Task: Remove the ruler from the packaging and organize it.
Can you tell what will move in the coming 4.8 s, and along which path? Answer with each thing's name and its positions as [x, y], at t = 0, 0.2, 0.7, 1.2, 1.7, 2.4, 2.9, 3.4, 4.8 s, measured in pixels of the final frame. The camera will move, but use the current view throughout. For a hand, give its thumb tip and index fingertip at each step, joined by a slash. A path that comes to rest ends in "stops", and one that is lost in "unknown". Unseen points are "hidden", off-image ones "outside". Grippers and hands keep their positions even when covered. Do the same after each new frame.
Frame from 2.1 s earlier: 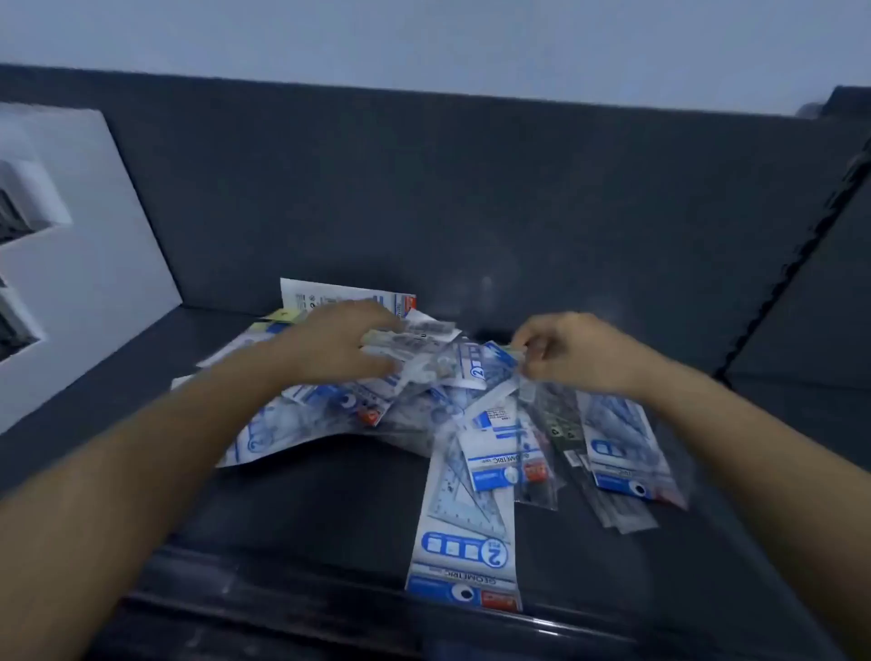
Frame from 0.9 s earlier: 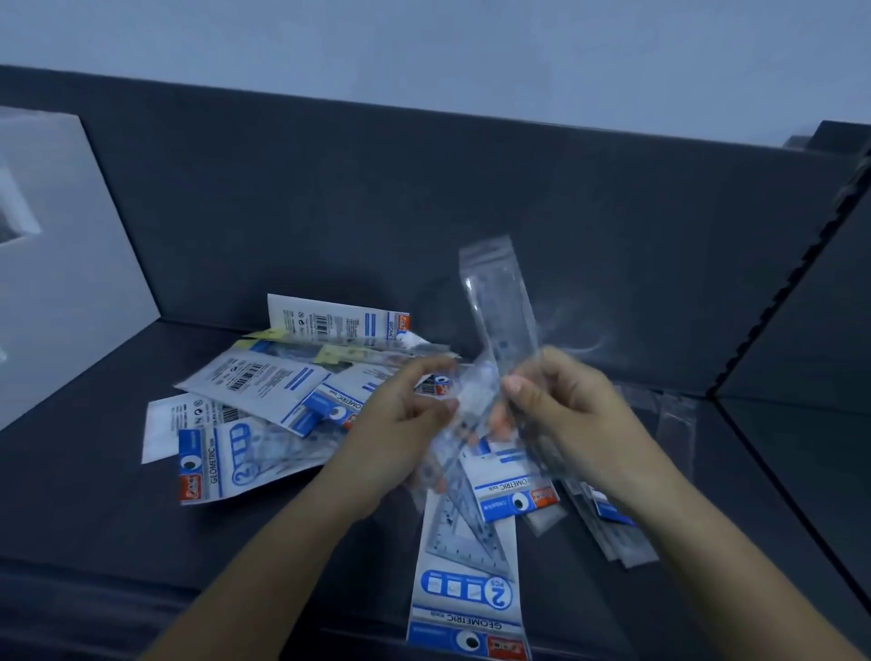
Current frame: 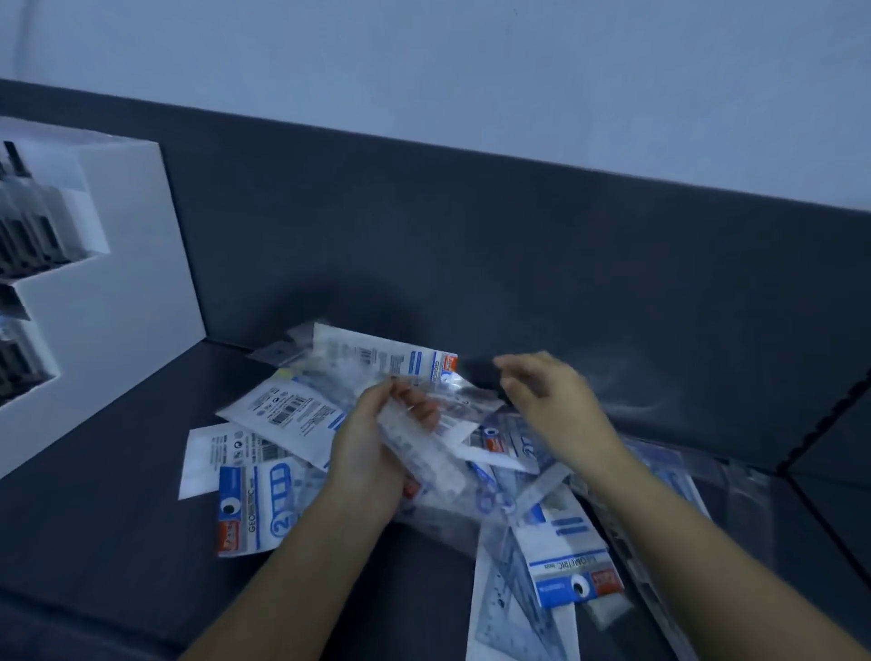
bundle of clear sleeved rulers: [401, 429] [403, 438] [404, 444] [436, 442] [436, 456] [509, 465] [504, 479] [471, 455] [478, 480]
clear sleeved ruler: hidden hidden [445, 400] [499, 361] hidden hidden hidden hidden hidden
clear sleeved ruler: hidden hidden hidden hidden [639, 465] [640, 429] [603, 389] hidden hidden
left hand: [399, 376]/[413, 385] [405, 385]/[407, 394] [398, 385]/[410, 388] [443, 376]/[465, 391] [438, 384]/[470, 405] [525, 397]/[539, 442] [481, 372]/[544, 448] [493, 396]/[515, 423] [488, 388]/[506, 411]
right hand: [503, 375]/[489, 360] [456, 426]/[474, 423] [463, 416]/[480, 411] [529, 384]/[523, 409] [607, 483]/[619, 470] [663, 419]/[651, 424] [606, 420]/[614, 367] [641, 441]/[594, 373] [711, 368]/[702, 351]

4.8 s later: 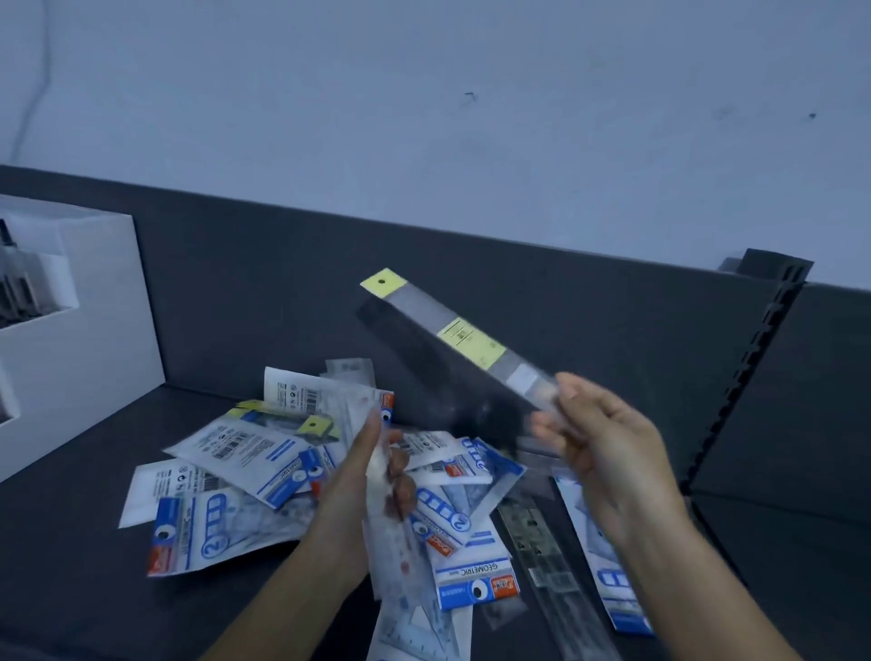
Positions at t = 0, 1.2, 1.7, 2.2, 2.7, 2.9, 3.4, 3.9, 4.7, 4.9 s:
bundle of clear sleeved rulers: [378, 491] [327, 485] [355, 502] [306, 490] [390, 486] [385, 484] [363, 483] [271, 439] [250, 458] [258, 447]
ruler with yellow label: [470, 343] [434, 458] stops
clear sleeved ruler: hidden [573, 420] [402, 484] hidden hidden hidden hidden hidden hidden hidden
clear sleeved ruler: [650, 534] [650, 534] [650, 534] [650, 534] [673, 540] [678, 541] [642, 466] hidden hidden hidden
clear sleeved ruler: hidden hidden hidden hidden hidden hidden hidden hidden [576, 488] [583, 453]
left hand: [385, 411]/[408, 433] [350, 435]/[353, 434] [380, 428]/[405, 456] [353, 419]/[357, 453] [425, 498]/[430, 463] [424, 455]/[400, 461] [396, 433]/[387, 454] [324, 448]/[332, 448] [320, 477]/[290, 497] [328, 473]/[321, 475]
right hand: [559, 390]/[554, 378] [593, 421]/[606, 438] [376, 494]/[391, 472] [453, 451]/[418, 439] [571, 443]/[579, 426] [648, 545]/[704, 550] [627, 450]/[623, 461] [288, 513]/[305, 464] [603, 515]/[632, 530] [638, 462]/[638, 465]

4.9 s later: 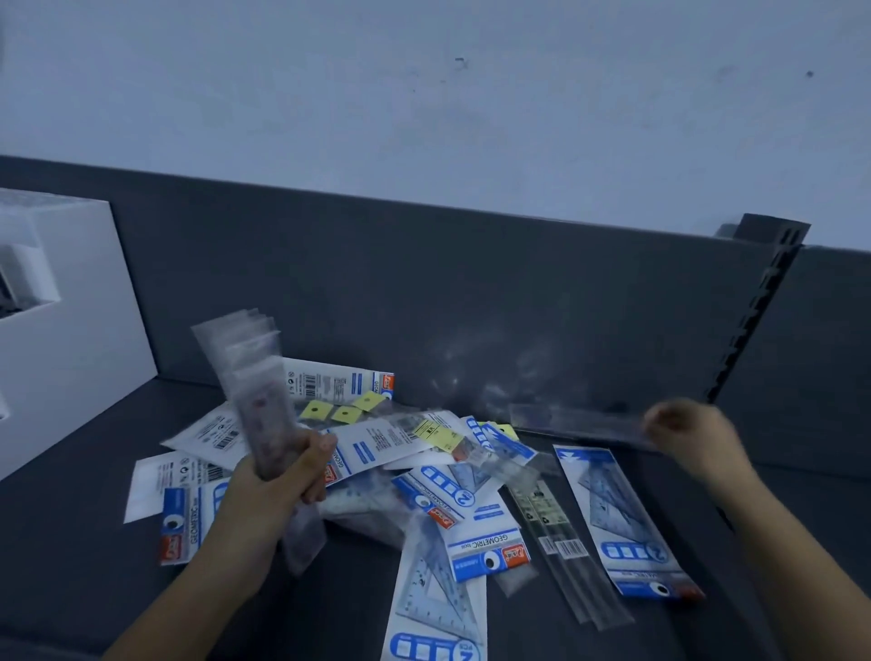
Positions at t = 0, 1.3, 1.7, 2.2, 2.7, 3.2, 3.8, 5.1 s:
bundle of clear sleeved rulers: [265, 433] [262, 439] [222, 434] [243, 443] [213, 445] [191, 453] [223, 449] [215, 462]
clear sleeved ruler: hidden hidden [389, 373] [262, 411] hidden hidden hidden hidden
clear sleeved ruler: hidden hidden hidden hidden hidden [343, 464] [288, 446] hidden
left hand: [340, 456]/[330, 459] [316, 465]/[312, 477] [292, 442]/[283, 466] [314, 471]/[305, 463] [276, 460]/[270, 466] [250, 454]/[244, 495] [310, 492]/[285, 460] [291, 483]/[280, 452]
right hand: [639, 430]/[640, 433] [405, 533]/[411, 475] [413, 338]/[400, 345] [281, 369]/[272, 366] [337, 537]/[367, 499] [381, 450]/[395, 472] [245, 413]/[238, 423] [284, 479]/[285, 459]

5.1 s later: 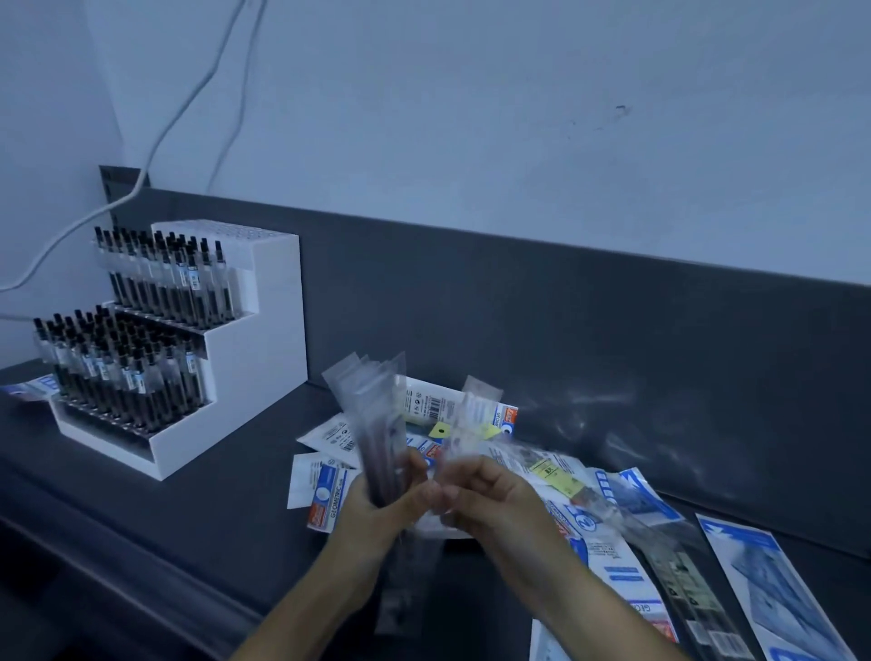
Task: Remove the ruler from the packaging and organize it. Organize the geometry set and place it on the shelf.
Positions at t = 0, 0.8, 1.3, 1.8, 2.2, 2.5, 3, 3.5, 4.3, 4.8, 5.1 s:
bundle of clear sleeved rulers: [385, 470] [416, 472] [413, 461] [460, 464] [479, 471] [506, 459] [606, 439] outside outside outside outside
left hand: [455, 504]/[432, 471] [473, 478]/[459, 467] [461, 449]/[451, 437] [506, 501]/[488, 462] [512, 500]/[498, 448] [538, 510]/[529, 472] [635, 420]/[638, 437] outside outside outside outside
right hand: [434, 497]/[438, 478] [426, 533]/[434, 548] [437, 559]/[454, 554] [430, 562]/[447, 477] [441, 559]/[446, 504] [462, 540]/[468, 485] [615, 542]/[620, 534] outside outside outside outside

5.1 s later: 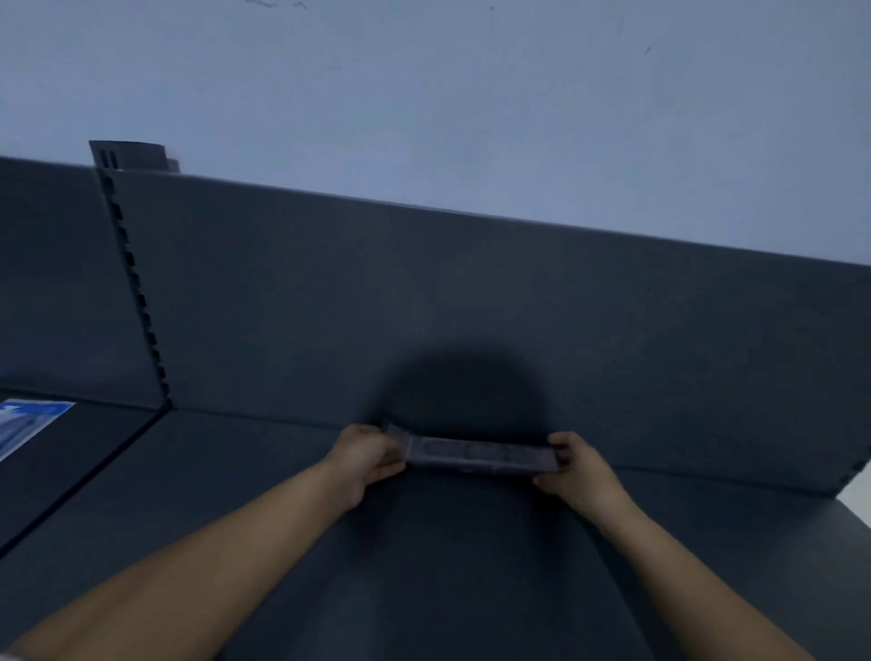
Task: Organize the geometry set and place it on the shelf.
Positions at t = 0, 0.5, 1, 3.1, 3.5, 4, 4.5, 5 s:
bundle of clear sleeved rulers: [474, 454] [444, 451] [313, 463] hidden hidden hidden hidden hidden
stack of blue geometry set packs: [24, 423] [24, 423] [24, 423] hidden outside outside outside outside
left hand: [396, 450]/[400, 438] [336, 451]/[326, 430] outside unknown
right hand: [534, 481]/[547, 437] [468, 471]/[458, 435] outside unknown

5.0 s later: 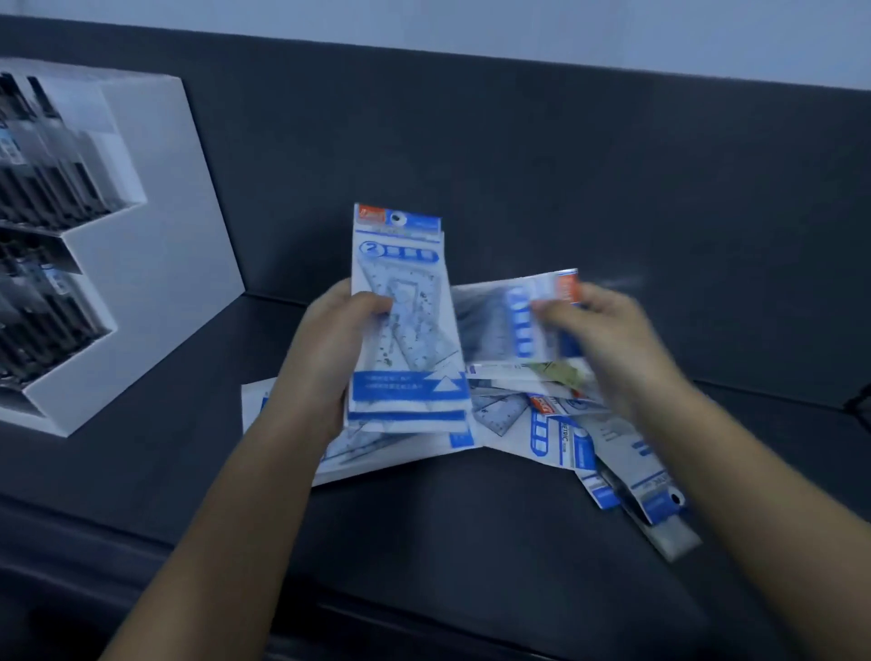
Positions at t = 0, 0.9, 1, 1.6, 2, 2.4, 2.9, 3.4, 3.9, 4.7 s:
stack of blue geometry set packs: [404, 320] [479, 439] [462, 399] [403, 383] [382, 394] [312, 384] [204, 397] [145, 394] [317, 396] [281, 404]
blue geometry set pack: [514, 320] [494, 430] hidden hidden hidden hidden hidden hidden hidden hidden
left hand: [388, 298]/[409, 282] [502, 426]/[509, 412] [472, 394]/[476, 364] [422, 386]/[430, 357] [334, 330]/[387, 334] [324, 349]/[338, 310] [214, 359]/[231, 342] [174, 351]/[181, 333] [286, 337]/[361, 334] [288, 360]/[285, 338]
right hand: [527, 301]/[519, 299] [552, 334]/[550, 327] [555, 330]/[565, 323] [444, 387]/[422, 384] [427, 325]/[454, 378] [368, 378]/[421, 397] [370, 428]/[369, 376] [401, 384]/[409, 404] [322, 366]/[304, 379] [501, 436]/[521, 438]

